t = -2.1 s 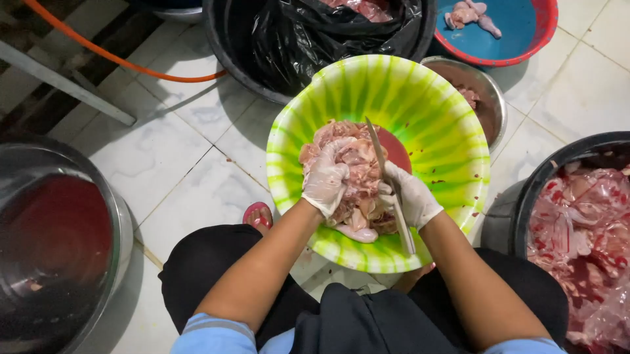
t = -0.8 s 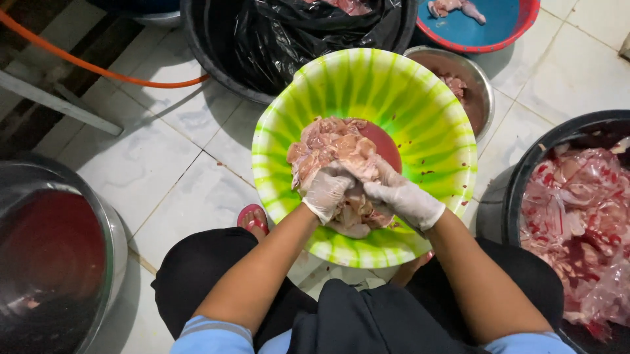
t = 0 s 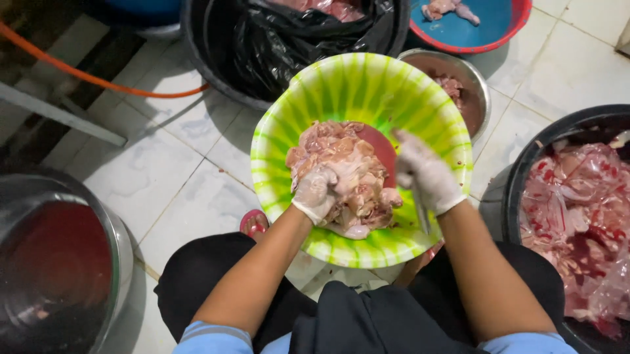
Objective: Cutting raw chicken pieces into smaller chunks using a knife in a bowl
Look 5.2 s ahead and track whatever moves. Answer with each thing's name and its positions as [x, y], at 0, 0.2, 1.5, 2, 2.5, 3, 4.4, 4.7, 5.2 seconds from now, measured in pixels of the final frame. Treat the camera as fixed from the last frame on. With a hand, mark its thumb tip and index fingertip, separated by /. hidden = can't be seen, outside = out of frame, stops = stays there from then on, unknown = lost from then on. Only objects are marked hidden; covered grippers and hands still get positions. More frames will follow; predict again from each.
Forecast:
kitchen knife with pale handle: [415, 187] [511, 130] [561, 145] [422, 181] [386, 180] [368, 182] [386, 199] [389, 178] [377, 177]
left hand: [329, 207]/[328, 199] [343, 204]/[342, 194] [348, 165]/[352, 156] [345, 176]/[368, 158] [346, 188]/[357, 158] [334, 159]/[336, 156] [358, 180]/[359, 170] [350, 173]/[351, 180] [361, 181]/[359, 178]
right hand: [402, 148]/[396, 134] [528, 105]/[501, 108] [595, 125]/[567, 123] [418, 160]/[406, 150] [384, 170]/[375, 145] [367, 172]/[357, 150] [370, 172]/[364, 162] [384, 163]/[377, 148] [370, 159]/[366, 171]

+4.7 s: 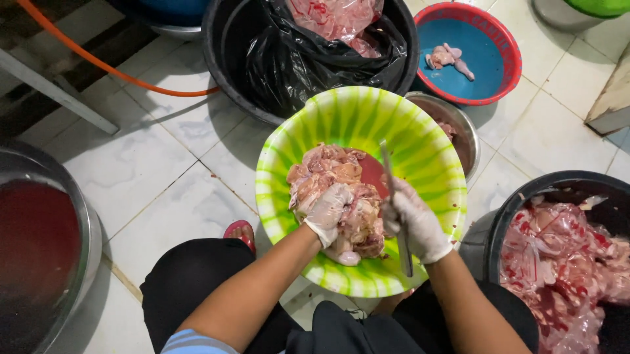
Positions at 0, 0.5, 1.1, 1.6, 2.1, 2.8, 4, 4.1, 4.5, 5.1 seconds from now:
kitchen knife with pale handle: [396, 206] [380, 204] [382, 209] hidden hidden [361, 183] [353, 209] [353, 214] [385, 213] [365, 205]
left hand: [354, 196]/[354, 203] [367, 206]/[365, 202] [366, 195]/[362, 192] [339, 178]/[341, 182] [356, 197]/[365, 191] [322, 158]/[326, 148] [333, 181]/[341, 173] [325, 184]/[331, 174] [329, 199]/[340, 189] [336, 200]/[337, 188]
right hand: [393, 192]/[387, 176] [376, 185]/[371, 196] [375, 182]/[369, 175] [378, 194]/[383, 185] [389, 202]/[390, 184] [360, 212]/[360, 196] [348, 232]/[360, 211] [349, 232]/[360, 212] [371, 218]/[368, 206] [343, 214]/[349, 179]

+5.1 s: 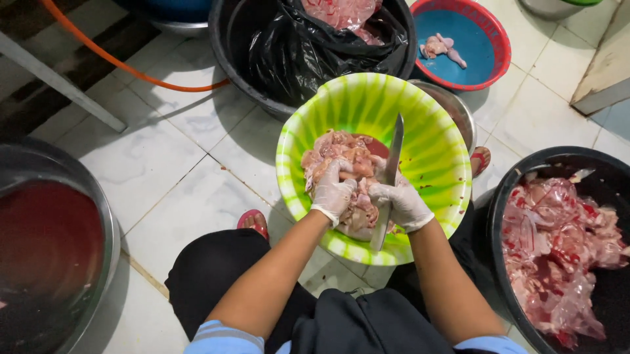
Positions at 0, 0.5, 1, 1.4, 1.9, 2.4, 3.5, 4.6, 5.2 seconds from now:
kitchen knife with pale handle: [389, 182] [389, 175] [410, 171] [395, 181] [393, 168] [393, 158] [420, 177] [401, 197] [415, 190]
left hand: [356, 181]/[357, 170] [362, 192]/[354, 173] [348, 185]/[354, 175] [356, 191]/[362, 182] [360, 193]/[364, 172] [350, 166]/[348, 147] [369, 190]/[382, 167] [378, 167]/[373, 160] [386, 183]/[388, 167]
right hand: [368, 192]/[371, 159] [365, 183]/[375, 167] [389, 167]/[389, 158] [363, 161]/[365, 153] [372, 194]/[371, 174] [391, 183]/[394, 168] [403, 188]/[400, 156] [390, 180]/[388, 179] [400, 180]/[399, 154]

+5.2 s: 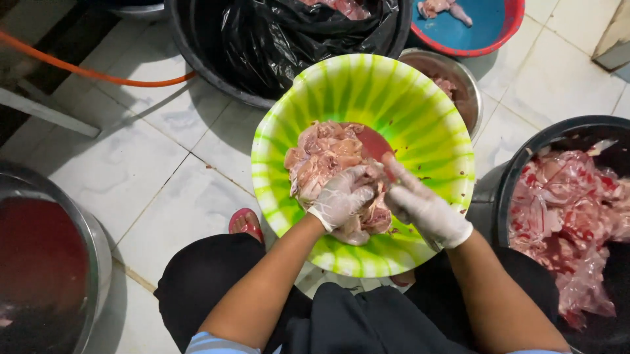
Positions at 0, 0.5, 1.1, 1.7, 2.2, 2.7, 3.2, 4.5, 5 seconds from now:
kitchen knife with pale handle: [408, 202] [381, 182] [424, 160] [535, 165] [554, 165] [493, 191] [416, 212] [346, 176] [351, 172]
raw chicken piece with pale skin: hidden hidden hidden hidden hidden hidden [356, 184] [346, 197] [348, 194]
left hand: [377, 192]/[378, 172] [380, 188]/[382, 184] [357, 199]/[360, 176] [361, 187]/[351, 189] [395, 220]/[394, 203] [374, 180]/[378, 173] [351, 179]/[348, 162] [353, 181]/[351, 202] [356, 192]/[357, 191]
right hand: [391, 191]/[390, 158] [380, 189]/[382, 168] [415, 137]/[420, 136] [540, 154]/[505, 146] [554, 149]/[537, 136] [490, 154]/[479, 138] [391, 183]/[383, 173] [349, 186]/[349, 157] [359, 184]/[360, 155]

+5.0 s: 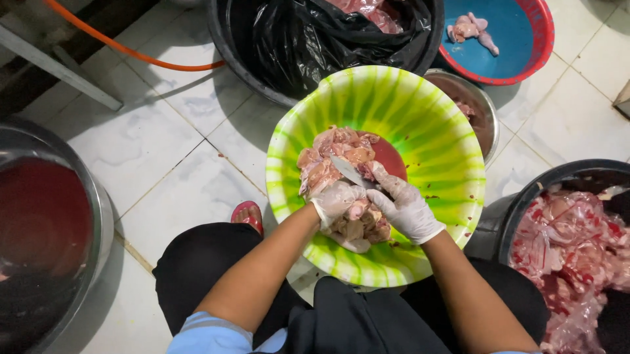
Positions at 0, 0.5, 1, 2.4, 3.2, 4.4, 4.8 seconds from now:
kitchen knife with pale handle: [362, 183] [383, 187] [374, 181] [387, 182] [390, 198] [397, 190] [408, 194]
raw chicken piece with pale skin: [356, 205] [369, 184] [366, 192] [370, 182] [359, 187] [380, 180] [375, 172]
left hand: [364, 203]/[365, 202] [385, 181]/[386, 164] [379, 187]/[380, 181] [370, 170]/[370, 167] [369, 183]/[368, 179] [369, 195]/[382, 156] [375, 184]/[375, 175]
right hand: [369, 195]/[374, 168] [384, 190]/[376, 164] [378, 193]/[378, 166] [392, 171]/[389, 162] [375, 195]/[377, 161] [379, 182]/[381, 173] [380, 180]/[396, 152]

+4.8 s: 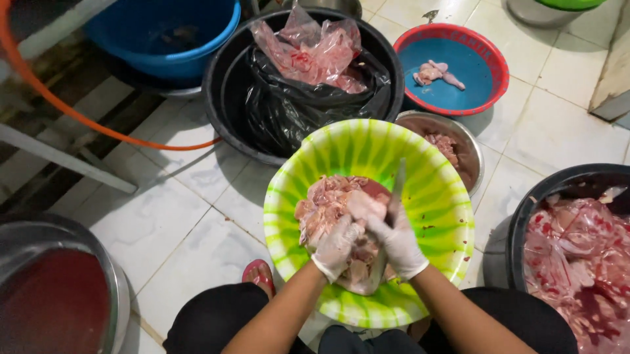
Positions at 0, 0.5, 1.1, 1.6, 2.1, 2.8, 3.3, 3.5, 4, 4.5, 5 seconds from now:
kitchen knife with pale handle: [390, 221] [398, 238] [405, 237] [480, 198] [596, 200] [552, 186] [516, 188] [461, 201] [360, 232] [350, 221] [392, 209]
raw chicken piece with pale skin: [362, 206] [356, 212] [360, 218] [354, 229] [460, 162] hidden hidden hidden hidden hidden hidden
raw chicken chunk: hidden hidden hidden hidden hidden hidden [368, 222] [345, 213] [354, 234] [352, 234] [350, 209]
left hand: [367, 218]/[367, 210] [368, 248]/[360, 207] [365, 256]/[371, 227] [359, 248]/[362, 239] [443, 188]/[467, 159] [398, 237]/[389, 209] [369, 220]/[359, 215] [358, 234]/[358, 213] [363, 239]/[362, 234] [353, 229]/[358, 228] [343, 206]/[329, 193]
right hand: [361, 212]/[373, 185] [381, 223]/[381, 185] [387, 227]/[376, 193] [503, 162]/[485, 167] outside/[610, 179] [588, 168]/[556, 160] [541, 171]/[508, 170] [475, 176]/[446, 178] [364, 241]/[358, 206] [347, 230]/[351, 206] [388, 191]/[386, 183]

